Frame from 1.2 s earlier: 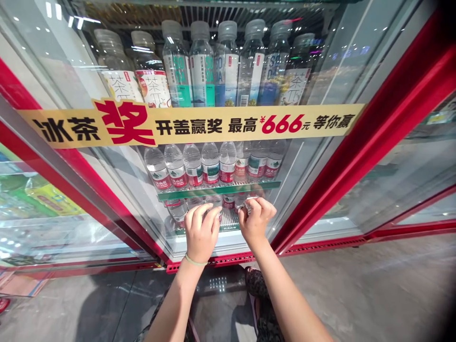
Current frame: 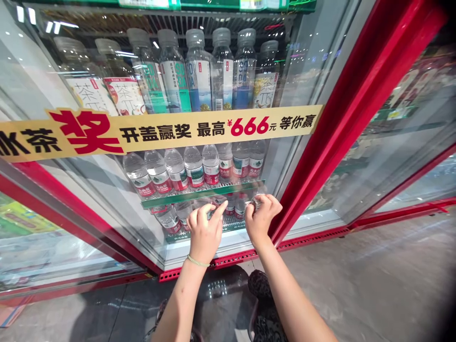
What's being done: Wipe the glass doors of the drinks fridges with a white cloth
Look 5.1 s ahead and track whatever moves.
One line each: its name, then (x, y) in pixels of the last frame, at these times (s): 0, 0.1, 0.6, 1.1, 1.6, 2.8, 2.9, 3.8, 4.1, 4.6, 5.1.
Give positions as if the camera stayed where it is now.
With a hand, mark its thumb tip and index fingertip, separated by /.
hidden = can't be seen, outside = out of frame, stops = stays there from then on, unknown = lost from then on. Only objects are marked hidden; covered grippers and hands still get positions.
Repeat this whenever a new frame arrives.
small white cloth: (256, 202) (251, 201) (264, 201) (272, 196) (278, 200) (268, 208) (255, 208) (248, 209) (245, 209) (248, 205) (231, 209)
left hand: (216, 217)/(224, 204) (217, 216)/(225, 203) (219, 214)/(225, 203) (219, 215)/(225, 203) (220, 215)/(225, 203) (221, 216)/(227, 204) (221, 216)/(227, 204) (219, 219)/(228, 207) (219, 220)/(227, 209) (215, 221)/(223, 210) (209, 221)/(217, 210)
right hand: (251, 203)/(253, 196) (250, 203)/(252, 196) (262, 204)/(267, 194) (268, 200)/(269, 192) (276, 201)/(275, 195) (268, 212)/(266, 203) (259, 214)/(254, 208) (249, 211)/(246, 208) (246, 212)/(243, 207) (245, 210)/(242, 206) (232, 214)/(227, 210)

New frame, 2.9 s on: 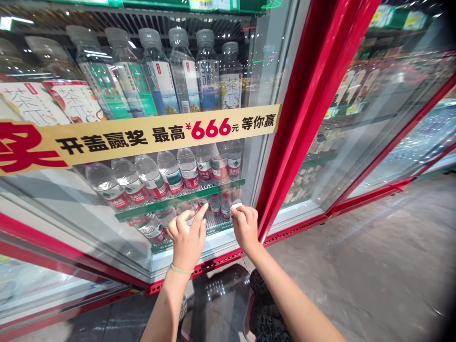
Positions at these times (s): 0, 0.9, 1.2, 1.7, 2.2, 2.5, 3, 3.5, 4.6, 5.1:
small white cloth: (236, 208) (229, 210) (225, 210) (227, 206) (210, 212) (211, 210) (198, 214) (201, 206) (182, 216) (179, 213)
left hand: (201, 220)/(206, 207) (199, 223)/(207, 210) (199, 224)/(207, 212) (195, 226)/(203, 214) (188, 227)/(196, 215) (183, 228)/(191, 215) (176, 229)/(184, 216) (167, 230)/(175, 217) (156, 234)/(164, 220) (152, 234)/(160, 221)
right hand: (240, 213)/(234, 208) (230, 212)/(227, 209) (227, 213)/(223, 209) (225, 211)/(221, 208) (212, 217)/(206, 214) (212, 214)/(206, 210) (201, 217)/(193, 214) (200, 214)/(193, 212) (186, 218)/(177, 217) (180, 220)/(171, 217)

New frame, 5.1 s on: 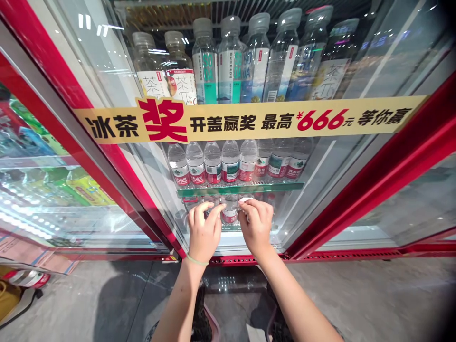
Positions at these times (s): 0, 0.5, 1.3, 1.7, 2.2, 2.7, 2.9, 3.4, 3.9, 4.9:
small white cloth: (244, 202) (238, 203) (222, 208) (220, 204) (212, 207) (203, 206) (194, 209) (192, 205) (178, 215) (167, 216)
left hand: (215, 216)/(224, 206) (211, 215)/(218, 205) (204, 214)/(210, 206) (195, 217)/(201, 208) (189, 217)/(194, 208) (179, 217)/(185, 207) (176, 218)/(181, 208) (166, 220)/(171, 209) (161, 221)/(167, 210) (155, 223)/(161, 213)
right hand: (243, 209)/(238, 204) (235, 211)/(231, 207) (224, 214)/(219, 210) (220, 214)/(214, 209) (213, 213)/(207, 209) (202, 216)/(195, 210) (196, 217)/(188, 212) (192, 217)/(183, 211) (184, 221)/(175, 215) (172, 223)/(165, 217)

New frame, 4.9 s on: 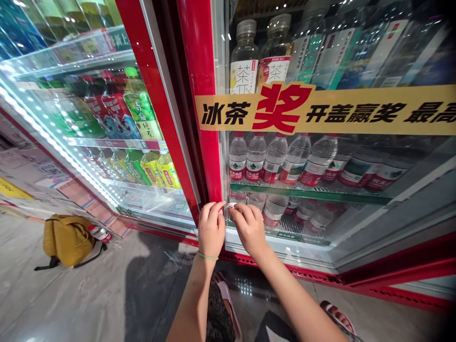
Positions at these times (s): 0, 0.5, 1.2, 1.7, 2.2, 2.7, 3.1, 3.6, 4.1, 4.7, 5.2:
small white cloth: (232, 206) (243, 208) (245, 217) (254, 212) (251, 215) (270, 213) (267, 218) (288, 213) (285, 217) (295, 221) (305, 217)
left hand: (219, 211)/(226, 202) (221, 213)/(227, 207) (228, 214)/(233, 208) (236, 214)/(240, 210) (241, 215)/(245, 210) (245, 213)/(249, 210) (254, 215)/(257, 210) (260, 215)/(262, 211) (264, 215)/(267, 212) (274, 218)/(278, 214) (278, 219)/(284, 214)
right hand: (236, 214)/(231, 207) (243, 219)/(238, 212) (247, 223)/(242, 217) (254, 222)/(251, 215) (255, 222)/(250, 217) (268, 221)/(265, 217) (270, 224)/(267, 220) (285, 219)/(285, 216) (288, 222)/(287, 219) (295, 223)/(293, 222) (305, 222)/(304, 220)

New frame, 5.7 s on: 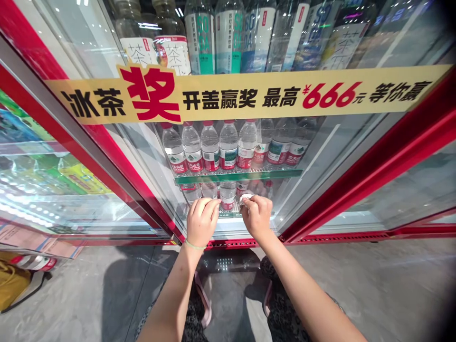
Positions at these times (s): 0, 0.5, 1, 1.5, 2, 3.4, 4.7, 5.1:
small white cloth: (246, 199) (242, 195) (252, 200) (252, 196) (262, 197) (253, 200) (261, 200) (264, 199)
left hand: (216, 206)/(221, 202) (217, 205)/(222, 200) (219, 205)/(225, 200) (224, 205)/(231, 200) (225, 206)/(233, 201) (224, 206)/(233, 201) (235, 213)/(238, 194) (235, 212)/(238, 194)
right hand: (246, 202)/(241, 199) (243, 202)/(238, 197) (252, 202)/(248, 198) (254, 201)/(249, 197) (264, 201)/(260, 196) (256, 202)/(252, 200) (264, 203)/(260, 199) (268, 202)/(265, 199)

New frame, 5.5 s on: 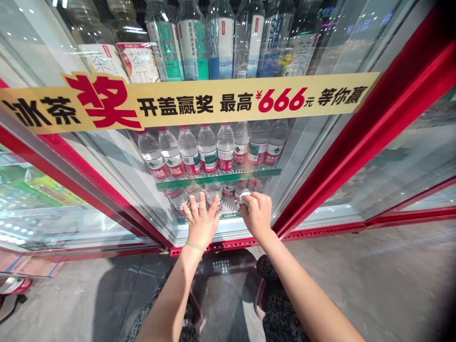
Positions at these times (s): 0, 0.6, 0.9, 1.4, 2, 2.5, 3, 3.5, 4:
small white cloth: (244, 198) (241, 201) (245, 201) (250, 196) (252, 197) (262, 197) (250, 200) (261, 198) (253, 201)
right hand: (247, 203)/(242, 199) (245, 203)/(241, 200) (247, 202)/(244, 199) (251, 201)/(247, 198) (255, 201)/(251, 198) (260, 201)/(258, 195) (254, 204)/(249, 199) (258, 201)/(257, 197) (258, 204)/(253, 199)

